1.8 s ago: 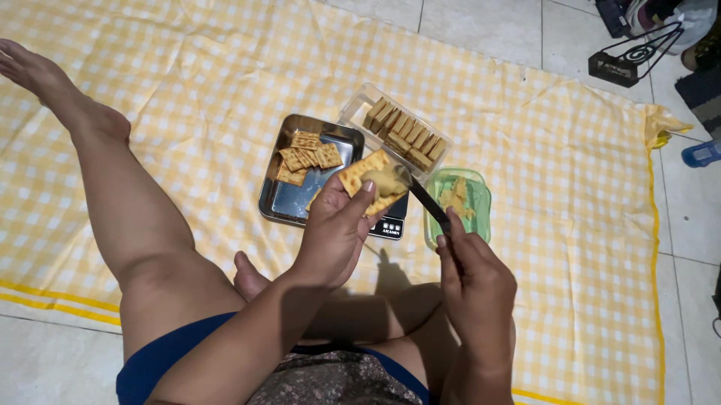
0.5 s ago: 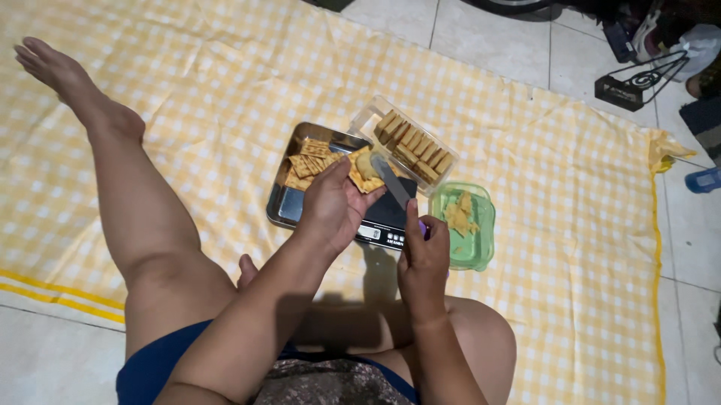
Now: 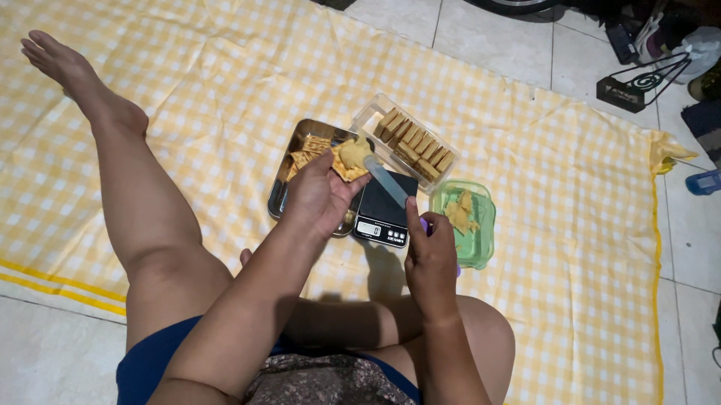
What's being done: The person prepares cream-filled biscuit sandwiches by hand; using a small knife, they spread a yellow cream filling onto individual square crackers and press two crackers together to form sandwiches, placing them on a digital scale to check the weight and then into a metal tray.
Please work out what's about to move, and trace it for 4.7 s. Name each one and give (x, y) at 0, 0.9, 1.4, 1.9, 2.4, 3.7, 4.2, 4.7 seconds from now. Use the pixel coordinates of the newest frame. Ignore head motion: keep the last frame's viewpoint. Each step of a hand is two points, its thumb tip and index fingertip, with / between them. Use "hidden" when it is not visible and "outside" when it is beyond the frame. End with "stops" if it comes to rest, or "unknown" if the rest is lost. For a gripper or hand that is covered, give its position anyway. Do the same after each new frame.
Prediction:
square cracker spread with yellow cream: (351, 159) (365, 175) (347, 166) (341, 156) (360, 192) (371, 205) stops
small knife with purple handle: (410, 206) (418, 209) (401, 209) (492, 237) (488, 232) (469, 234) (461, 232) (456, 232)
left hand: (326, 154)/(343, 144) (342, 165)/(354, 159) (320, 160)/(341, 154) (309, 147)/(332, 138) (335, 180)/(354, 173) (347, 192)/(367, 187) (341, 190)/(360, 184) (341, 192)/(359, 187)
right hand: (419, 234)/(409, 202) (424, 246)/(421, 208) (405, 234)/(401, 205) (489, 253)/(488, 217) (484, 244)/(482, 237) (464, 245)/(469, 238) (442, 232)/(459, 237) (443, 232)/(449, 247)

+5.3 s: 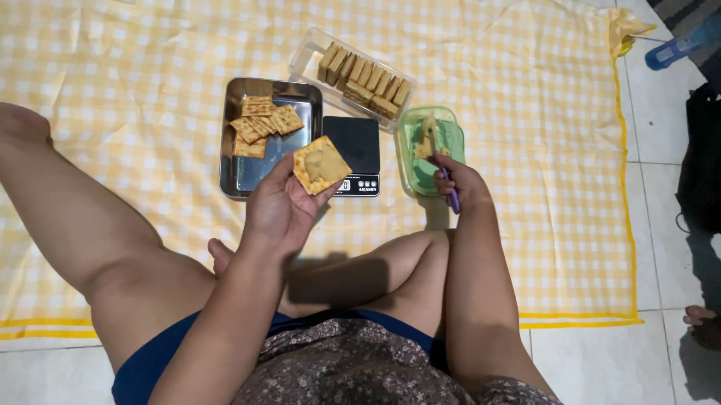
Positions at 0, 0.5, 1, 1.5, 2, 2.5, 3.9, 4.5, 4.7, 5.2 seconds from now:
square cracker spread with yellow cream: (320, 164) (321, 157) (313, 159) (310, 157) (295, 162) (271, 158) (295, 179) (304, 180) (309, 179) (299, 177)
small knife with purple handle: (440, 164) (389, 176) (369, 166) (365, 164) (363, 170) (371, 169) (368, 191) (449, 157) (436, 144) (427, 139)
left hand: (289, 155)/(312, 147) (292, 150)/(314, 141) (305, 147)/(309, 146) (286, 131)/(301, 135) (283, 140)/(290, 147) (256, 135)/(272, 141) (291, 154)/(299, 158) (301, 162)/(305, 165) (298, 151)/(311, 161) (288, 154)/(302, 160)
right hand: (434, 152)/(426, 159) (397, 187)/(391, 173) (376, 178)/(373, 170) (376, 179)/(364, 158) (376, 187)/(365, 168) (386, 184)/(376, 164) (379, 198)/(371, 194) (448, 177)/(446, 163) (431, 156)/(433, 152) (407, 147)/(411, 155)

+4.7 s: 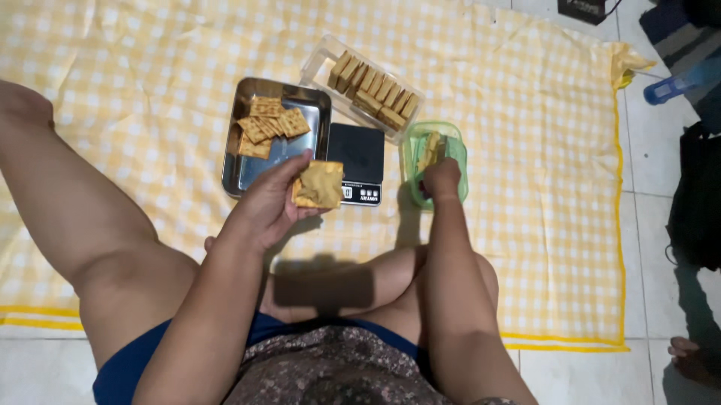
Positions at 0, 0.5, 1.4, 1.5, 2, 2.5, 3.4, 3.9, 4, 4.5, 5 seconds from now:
small knife with purple handle: (440, 160) (432, 154) (455, 164) (457, 165) (458, 191) (465, 184) (454, 181) (455, 178) (446, 184) (437, 181) (427, 185)
left hand: (309, 155)/(321, 166) (299, 156)/(312, 164) (291, 158)/(306, 167) (291, 159)/(308, 168) (301, 160)/(319, 171) (305, 163)/(323, 174) stops
right hand: (435, 170)/(436, 167) (412, 160)/(415, 168) (460, 158)/(449, 161) (462, 159)/(451, 163) (458, 189)/(458, 196) (465, 190)/(464, 182) (456, 189)/(450, 183) (458, 189)/(450, 183) (449, 195)/(442, 191) (438, 192)/(434, 182) (429, 187)/(427, 189)

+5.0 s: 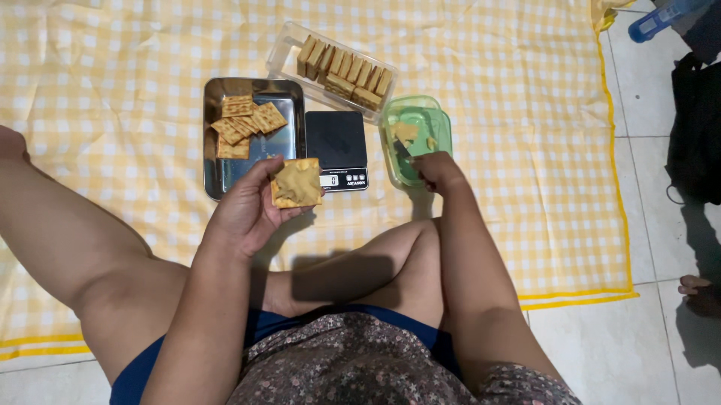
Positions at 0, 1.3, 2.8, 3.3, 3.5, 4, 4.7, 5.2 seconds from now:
square cracker spread with yellow cream: (296, 182) (315, 145) (289, 147) (281, 147) (283, 145) (281, 136) (268, 134) (286, 137)
small knife with purple handle: (411, 161) (376, 168) (343, 157) (347, 157) (348, 153) (345, 164) (347, 160) (332, 166)
green plastic cream container: (415, 142) (400, 146) stops
left hand: (280, 160)/(297, 168) (288, 121)/(319, 126) (268, 130)/(281, 131) (277, 133)/(279, 131) (271, 131)/(278, 129) (246, 134)/(261, 123) (234, 133)/(251, 122) (253, 129)/(272, 120)
right hand: (413, 163)/(412, 165) (390, 185)/(381, 167) (364, 179)/(348, 162) (364, 175)/(353, 155) (370, 174)/(356, 157) (356, 187)/(346, 167) (356, 188)/(348, 162) (345, 185)/(338, 163)

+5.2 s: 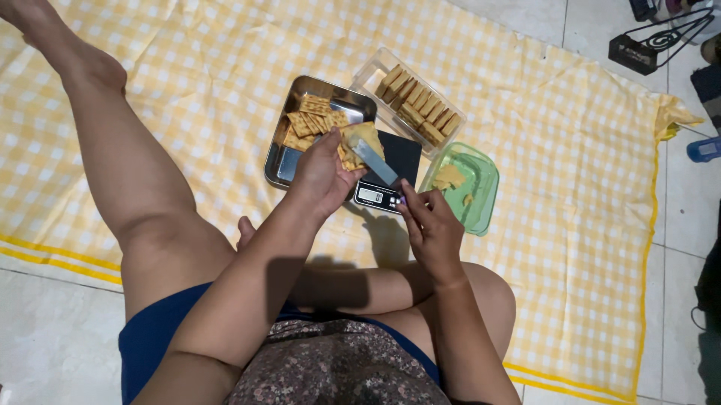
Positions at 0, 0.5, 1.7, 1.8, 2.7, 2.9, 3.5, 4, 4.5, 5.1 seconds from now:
square cracker spread with yellow cream: (359, 146) (345, 143) (348, 150) (348, 150) (349, 155) (351, 156) (379, 166) (373, 171) (375, 160) (380, 154)
small knife with purple handle: (397, 185) (394, 188) (463, 215) (463, 214) (491, 224) (500, 222) (439, 201) (431, 202) (442, 196) (427, 198)
left hand: (334, 130)/(352, 128) (316, 134)/(336, 130) (327, 127)/(345, 129) (327, 127)/(343, 129) (329, 131)/(345, 132) (334, 133)/(349, 135) (357, 142)/(381, 149) (379, 164)/(375, 160) (373, 149)/(375, 146) (356, 133)/(377, 134)
right hand: (402, 206)/(404, 184) (401, 209)/(403, 188) (461, 223)/(459, 212) (460, 225)/(458, 214) (498, 228)/(486, 233) (507, 230)/(490, 225) (452, 218)/(443, 200) (440, 222)/(442, 205) (454, 219)/(460, 198) (438, 219)/(439, 205)

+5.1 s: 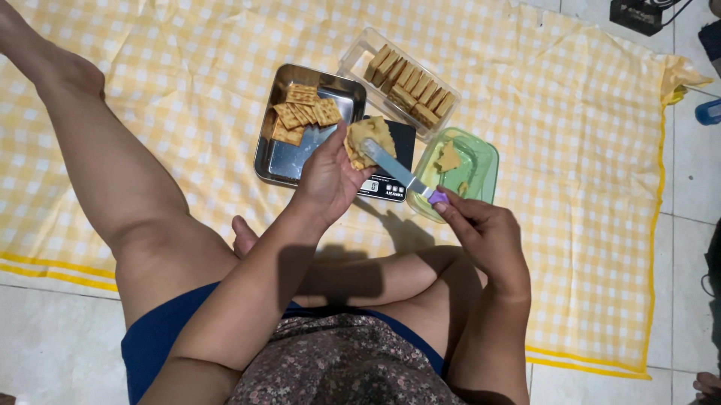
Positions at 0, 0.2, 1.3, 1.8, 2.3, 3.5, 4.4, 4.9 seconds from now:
square cracker spread with yellow cream: (370, 143) (362, 139) (345, 141) (338, 145) (289, 115) (298, 139) (361, 156) (359, 169)
small knife with purple handle: (419, 187) (406, 190) (404, 187) (464, 165) (449, 198) stops
plain square cracker: (317, 163) (317, 163) (317, 163) (317, 163) (317, 163) (345, 117) (359, 154) (357, 167)
left hand: (343, 122)/(365, 122) (335, 130)/(349, 124) (320, 131)/(334, 124) (305, 126)/(329, 123) (248, 100)/(279, 92) (272, 123)/(292, 119) (343, 137)/(347, 143) (362, 162)/(349, 153)
right hand: (433, 207)/(434, 193) (422, 202)/(411, 209) (418, 201)/(405, 202) (469, 178)/(467, 181) (447, 202)/(464, 205) (370, 130)/(379, 118) (358, 185)/(354, 168) (363, 167)/(363, 157)

